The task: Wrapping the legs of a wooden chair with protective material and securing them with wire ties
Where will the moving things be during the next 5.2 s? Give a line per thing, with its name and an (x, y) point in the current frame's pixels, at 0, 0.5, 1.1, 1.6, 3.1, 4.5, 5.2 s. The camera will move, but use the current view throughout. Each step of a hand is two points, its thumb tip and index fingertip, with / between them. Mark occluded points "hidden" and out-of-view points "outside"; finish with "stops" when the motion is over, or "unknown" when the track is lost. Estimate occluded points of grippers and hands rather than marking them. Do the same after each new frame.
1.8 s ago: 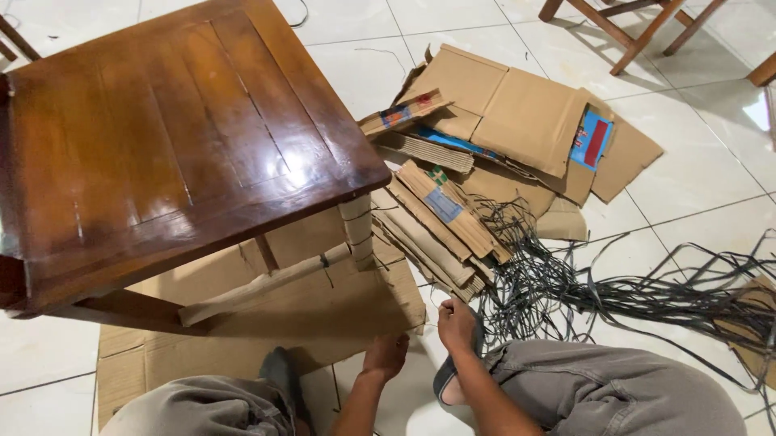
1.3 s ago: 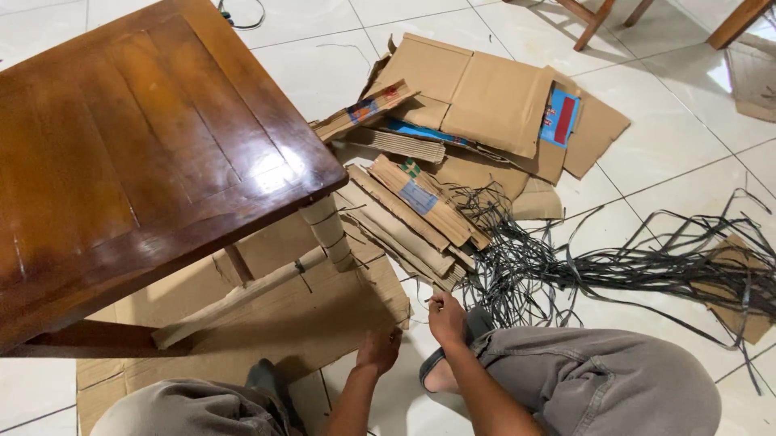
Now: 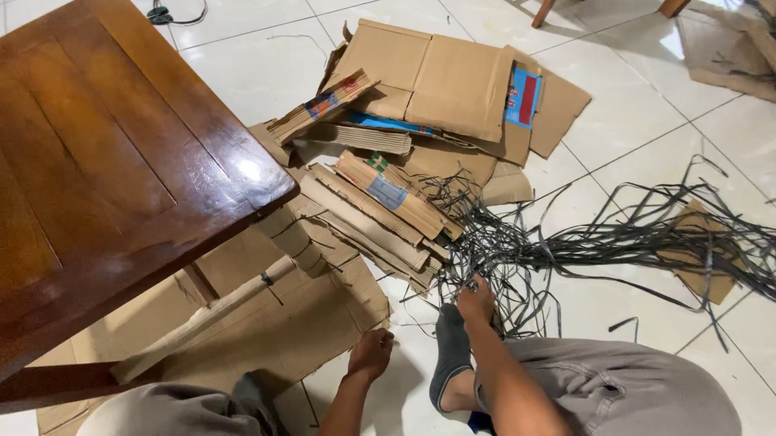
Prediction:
black plastic tie strip: (475, 281) (478, 268) (388, 320) (344, 297) (250, 310) (232, 309) (227, 290)
left hand: (388, 343)/(391, 340) (385, 344)/(390, 341) (377, 297)/(387, 299) (344, 316)/(347, 321) (221, 295)/(225, 290) (217, 290)/(217, 288) (228, 293)/(224, 293)
right hand: (467, 292)/(474, 277) (482, 270)/(480, 267) (385, 309)/(383, 303) (361, 307)/(355, 307) (260, 312)/(256, 311) (248, 319)/(245, 323) (229, 275)/(241, 281)

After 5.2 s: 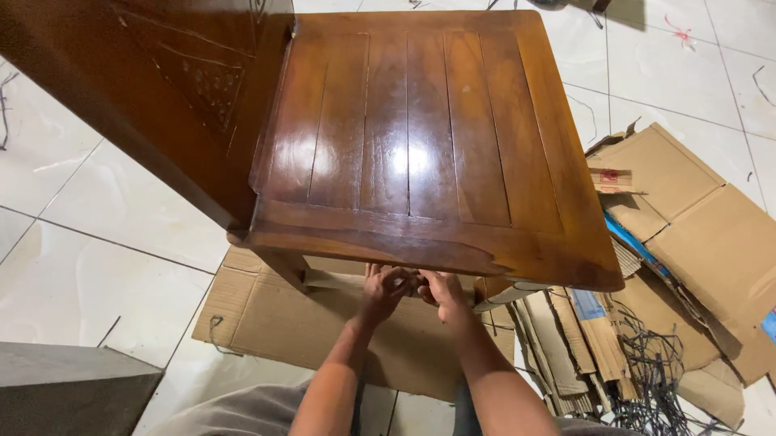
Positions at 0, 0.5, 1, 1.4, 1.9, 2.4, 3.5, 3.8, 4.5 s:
black plastic tie strip: (411, 280) (415, 288) (408, 293) (408, 293) (409, 294) (410, 301) (416, 292) stops
right hand: (420, 269)/(420, 278) (438, 278)/(432, 289) (405, 301)/(406, 289) (395, 299)/(396, 302) (411, 317)/(405, 306) (409, 318)/(412, 320) (422, 298)/(423, 299) (418, 296)/(415, 299) (419, 299)/(417, 307)

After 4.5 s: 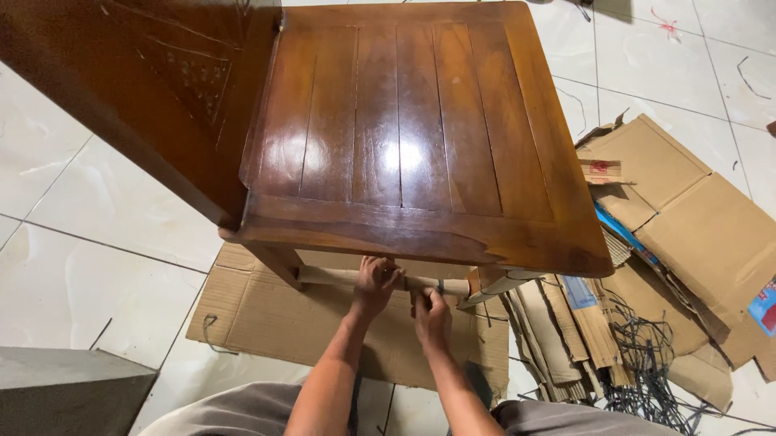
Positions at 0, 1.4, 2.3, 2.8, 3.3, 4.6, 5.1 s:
left hand: (399, 272)/(396, 271) (407, 284)/(399, 287) (406, 285)/(405, 280) stops

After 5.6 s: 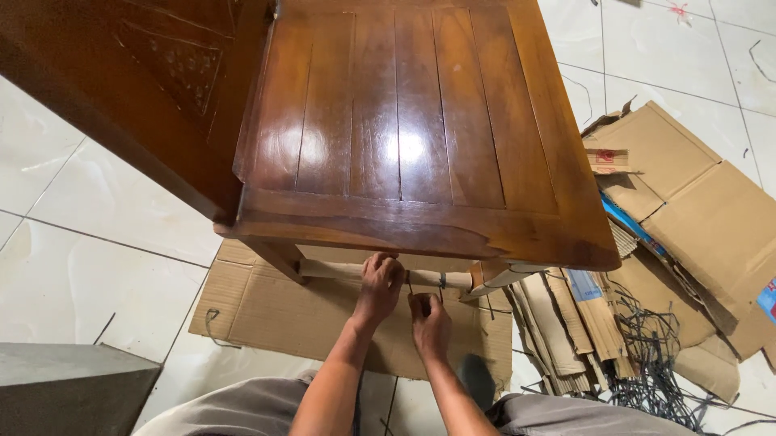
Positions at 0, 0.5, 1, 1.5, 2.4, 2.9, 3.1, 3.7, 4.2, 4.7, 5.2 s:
black plastic tie strip: hidden hidden hidden hidden hidden (494, 381) (502, 386) (489, 377) (457, 349) (413, 356) (393, 342)
left hand: (402, 274)/(401, 268) (407, 279)/(408, 271) (407, 275)/(405, 271) (405, 275)/(402, 271) (451, 351)/(444, 338) (480, 364)/(481, 353) (487, 373)/(486, 366) (484, 367)/(487, 360) (457, 340)/(463, 348) (407, 331)/(408, 327) (395, 348)/(399, 342)
right hand: (410, 300)/(416, 300) (412, 300)/(417, 302) (413, 302)/(416, 302) (405, 319)/(406, 321) (458, 360)/(460, 354) (505, 384)/(501, 385) (524, 401)/(520, 404) (491, 390)/(493, 375) (458, 378)/(474, 364) (425, 394)/(425, 388) (401, 359)/(403, 352)

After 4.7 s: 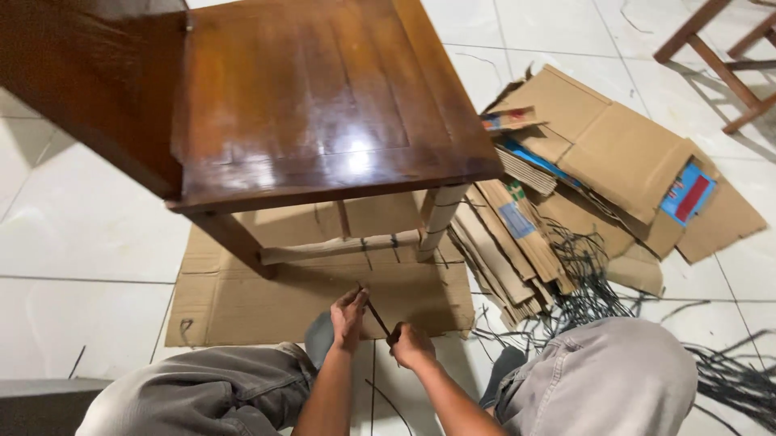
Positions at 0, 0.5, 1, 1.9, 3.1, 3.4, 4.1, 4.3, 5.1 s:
black plastic tie strip: (377, 315) (355, 306) (335, 297) (328, 262) (314, 246) (324, 247) stops
left hand: (365, 292)/(367, 290) (355, 308)/(359, 303) (308, 253)/(306, 251) (313, 244)/(311, 251) (314, 240)/(312, 238) (317, 243)/(316, 242) (317, 254)/(317, 248) (321, 251)/(316, 244) (314, 241)/(317, 239)
right hand: (395, 347)/(395, 343) (366, 320)/(368, 315) (359, 313)/(358, 318) (338, 263)/(333, 261) (316, 243)/(318, 255) (327, 231)/(329, 241) (322, 224)/(327, 231) (325, 229)/(328, 239) (342, 260)/(339, 252)

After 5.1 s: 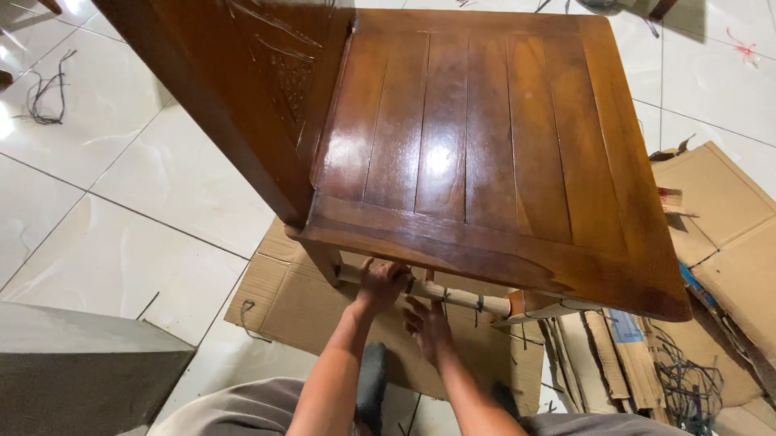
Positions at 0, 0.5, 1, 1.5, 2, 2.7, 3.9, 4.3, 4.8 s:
left hand: (406, 277)/(407, 274) (409, 279)/(407, 276) (411, 281)/(408, 280) (412, 289)/(414, 288) stops
right hand: (425, 303)/(423, 292) (414, 302)/(407, 301) (408, 313)/(406, 314) (414, 306)/(415, 302) (413, 315)/(414, 308) (414, 296)/(412, 291) (423, 285)/(425, 286) (416, 295)/(416, 289) (418, 285)/(412, 288)

